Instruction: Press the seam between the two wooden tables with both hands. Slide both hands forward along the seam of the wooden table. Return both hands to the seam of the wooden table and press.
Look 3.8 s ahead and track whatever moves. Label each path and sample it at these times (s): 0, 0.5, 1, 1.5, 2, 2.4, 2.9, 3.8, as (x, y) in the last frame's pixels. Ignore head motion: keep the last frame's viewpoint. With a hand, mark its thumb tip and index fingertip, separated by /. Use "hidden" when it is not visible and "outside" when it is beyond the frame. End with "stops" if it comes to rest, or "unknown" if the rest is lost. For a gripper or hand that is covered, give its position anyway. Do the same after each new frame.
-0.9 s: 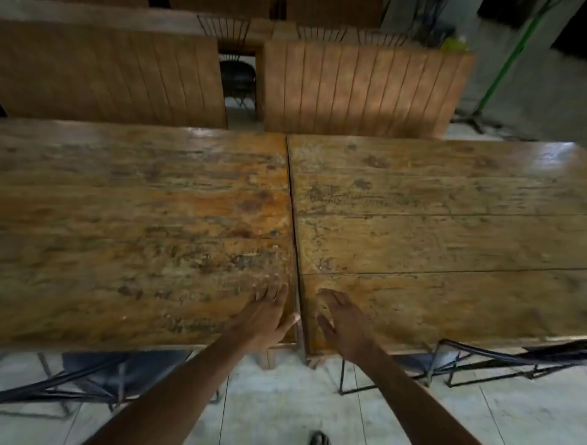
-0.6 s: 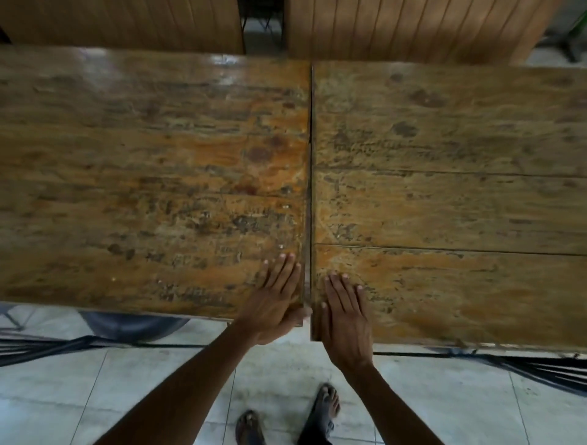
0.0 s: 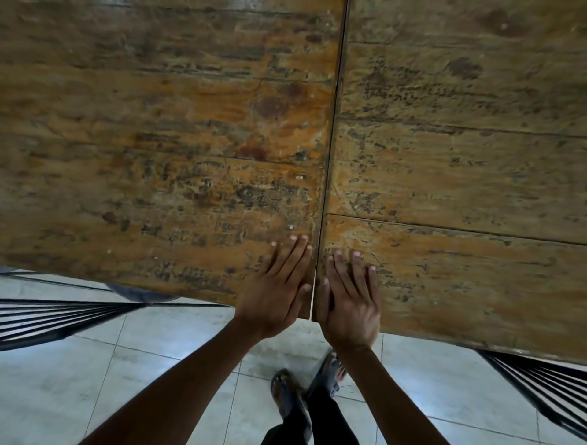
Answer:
worn orange-brown wooden table: (147, 151) (79, 150) (139, 104) (139, 104) (139, 104) (139, 104) outside outside
olive-brown plank wooden table: (463, 174) (523, 190) (230, 163) hidden hidden hidden hidden hidden
left hand: (308, 281)/(308, 246) (307, 284)/(305, 244) outside outside outside outside outside outside
right hand: (328, 280)/(334, 255) (318, 274)/(324, 241) outside outside outside outside outside outside

